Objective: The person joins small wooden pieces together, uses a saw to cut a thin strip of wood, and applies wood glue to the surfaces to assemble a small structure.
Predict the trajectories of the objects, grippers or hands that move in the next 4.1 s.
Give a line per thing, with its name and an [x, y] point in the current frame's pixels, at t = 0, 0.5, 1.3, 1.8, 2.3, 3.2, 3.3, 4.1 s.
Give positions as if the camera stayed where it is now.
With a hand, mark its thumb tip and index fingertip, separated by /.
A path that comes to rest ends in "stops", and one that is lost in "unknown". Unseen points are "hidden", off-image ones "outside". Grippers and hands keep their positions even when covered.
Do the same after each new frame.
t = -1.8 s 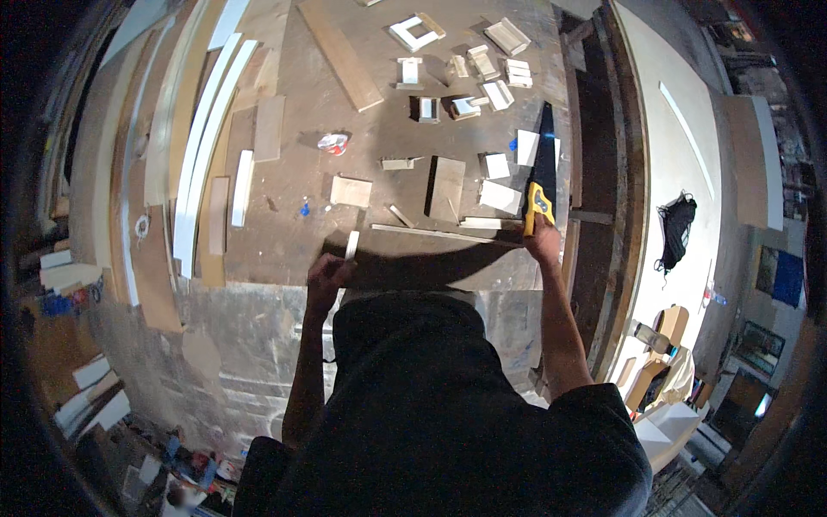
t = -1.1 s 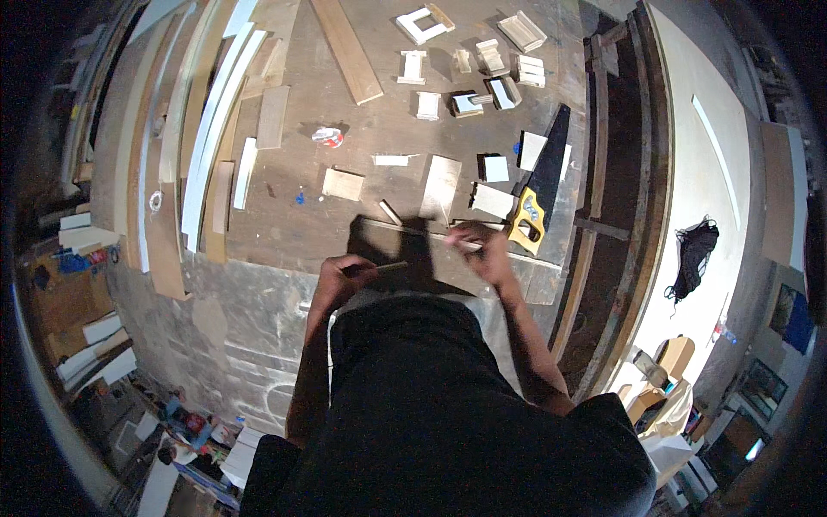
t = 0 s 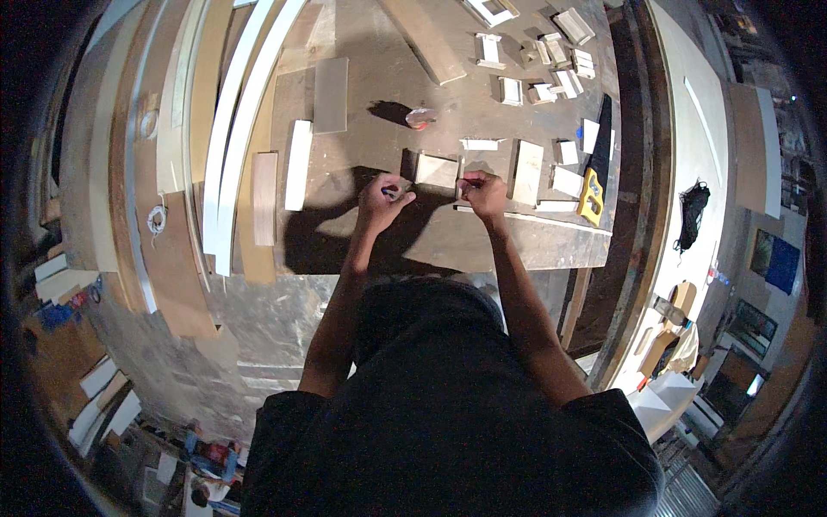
left hand: [413, 195]/[399, 179] [420, 194]/[404, 171] [422, 197]/[409, 164] stops

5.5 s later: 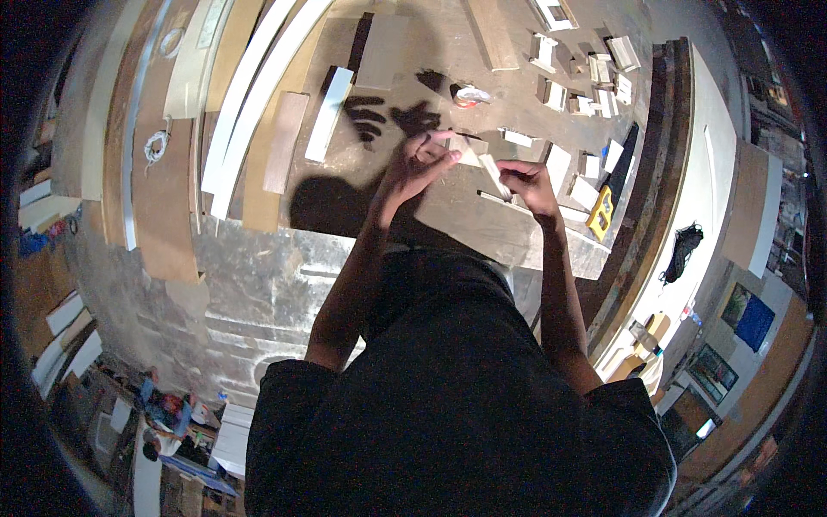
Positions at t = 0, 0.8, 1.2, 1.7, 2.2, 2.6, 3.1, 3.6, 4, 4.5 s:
short plywood strip: [495, 174] [457, 125] [452, 113] [454, 114] [452, 110] [455, 104] [460, 103] [476, 115] [506, 119] [546, 180]
wooden glue spreader stick: [477, 94] [475, 99] [481, 102] [481, 104] [485, 100] [486, 98] [493, 90] [509, 92] [568, 138] [606, 187]
left hand: [458, 157]/[451, 139] [439, 138]/[439, 136] [456, 137]/[452, 133] [458, 139]/[461, 132] [460, 130]/[461, 125] [466, 129]/[465, 124] [469, 125]/[468, 120] [463, 122]/[462, 115] [494, 139]/[498, 125] [527, 175]/[533, 186]
right hand: [502, 179]/[495, 165] [481, 104]/[485, 97] [488, 97]/[493, 105] [495, 94]/[493, 106] [496, 92]/[494, 101] [500, 92]/[499, 101] [504, 83]/[507, 85] [543, 89]/[534, 94] [611, 152]/[594, 136] [635, 214]/[624, 202]

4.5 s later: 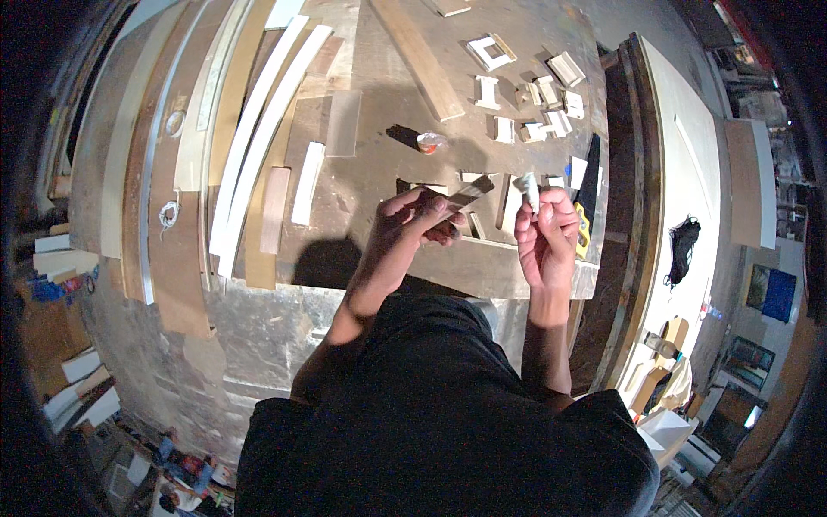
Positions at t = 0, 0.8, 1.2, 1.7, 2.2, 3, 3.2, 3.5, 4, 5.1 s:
short plywood strip: [460, 199] [499, 277] [502, 294] [511, 307] [514, 300] [511, 291] [508, 288] [511, 287] [503, 281] [492, 271]
wooden glue spreader stick: [531, 193] [556, 275] [547, 288] [574, 294] [550, 292] [550, 287] [554, 298] [550, 267] [557, 275] [546, 260]
left hand: [440, 198]/[451, 208] [480, 286]/[495, 273] [487, 306]/[500, 294] [489, 325]/[507, 296] [493, 318]/[508, 289] [492, 304]/[501, 281] [488, 302]/[498, 280] [489, 302]/[498, 278] [482, 296]/[493, 273] [478, 292]/[488, 262]
right hand: [548, 205]/[537, 197] [580, 279]/[574, 264] [572, 294]/[571, 281] [601, 302]/[597, 290] [575, 297]/[573, 288] [575, 291]/[571, 282] [580, 295]/[573, 288] [580, 276]/[574, 268] [584, 278]/[571, 272] [573, 266]/[562, 256]

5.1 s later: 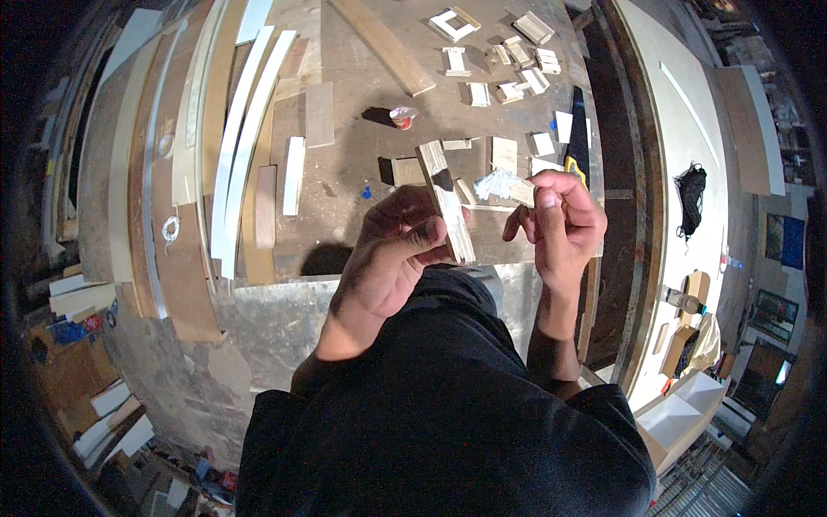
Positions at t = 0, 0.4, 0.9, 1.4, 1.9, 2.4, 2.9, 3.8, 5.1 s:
short plywood strip: [446, 203] [451, 206] [446, 199] [449, 200] [447, 200] [438, 190] [430, 186] [400, 220] [341, 166]
wooden glue spreader stick: [510, 187] [484, 186] [507, 213] [483, 189] [498, 164] [479, 205] [496, 179] [483, 189] [415, 171]
left hand: [433, 226]/[441, 195] [431, 227]/[443, 201] [428, 222]/[436, 193] [427, 219]/[438, 201] [425, 218]/[434, 195] [420, 209]/[429, 185] [405, 206]/[419, 176] [421, 226]/[402, 192] [331, 194]/[341, 158]
right hand: [541, 189]/[528, 181] [520, 183]/[508, 176] [525, 193]/[511, 191] [512, 176]/[499, 175] [528, 163]/[516, 160] [505, 190]/[495, 190] [523, 172]/[506, 172] [517, 176]/[499, 177] [430, 172]/[427, 148]

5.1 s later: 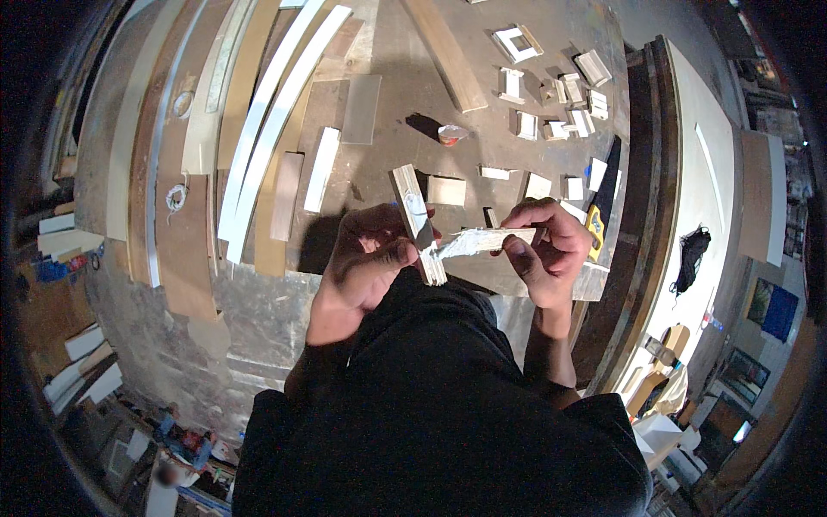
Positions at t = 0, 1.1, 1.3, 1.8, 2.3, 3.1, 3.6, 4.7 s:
short plywood strip: [417, 225] [416, 229] [415, 226] [408, 231] [410, 238] [412, 243] [392, 222] [391, 239]
wooden glue spreader stick: [486, 240] [479, 239] [481, 238] [497, 233] [478, 233] [477, 250] [505, 148] [463, 129]
left hand: [405, 258]/[416, 213] [423, 260]/[414, 220] [431, 255]/[415, 216] [426, 255]/[406, 213] [433, 258]/[412, 221] [432, 264]/[413, 226] [397, 247]/[387, 218] [375, 251]/[385, 230]
right hand: [499, 243]/[505, 222] [499, 249]/[504, 234] [501, 249]/[505, 234] [527, 245]/[514, 235] [498, 242]/[497, 233] [503, 253]/[499, 244] [517, 157]/[518, 157] [463, 127]/[477, 120]

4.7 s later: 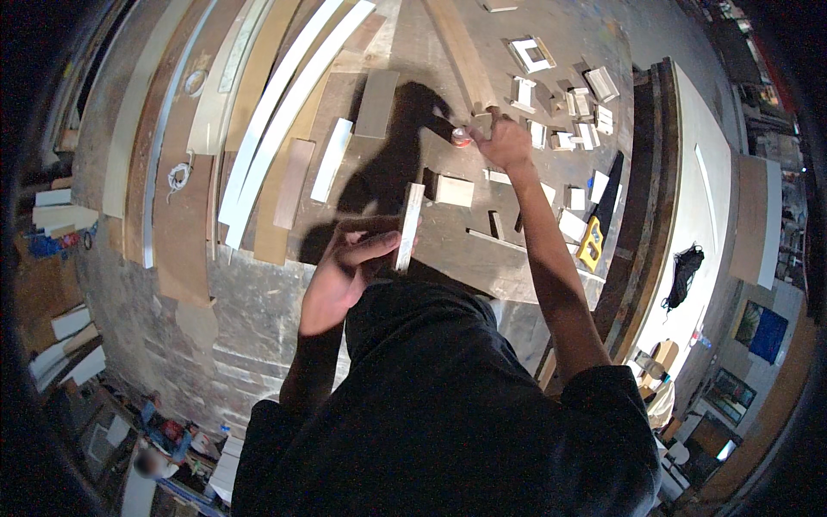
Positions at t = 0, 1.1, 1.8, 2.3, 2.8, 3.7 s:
short plywood strip: [408, 227] [481, 206] [474, 201] [472, 200] [474, 197] [471, 193]
left hand: [393, 238]/[402, 219] [457, 186]/[444, 161] [435, 213]/[423, 173] [435, 216]/[427, 177] [435, 215]/[427, 174] [451, 199]/[458, 177]
right hand: [478, 129]/[491, 123] [483, 220]/[484, 209] [474, 210]/[478, 201] [470, 207]/[475, 196] [473, 221]/[482, 172] [473, 216]/[476, 168]

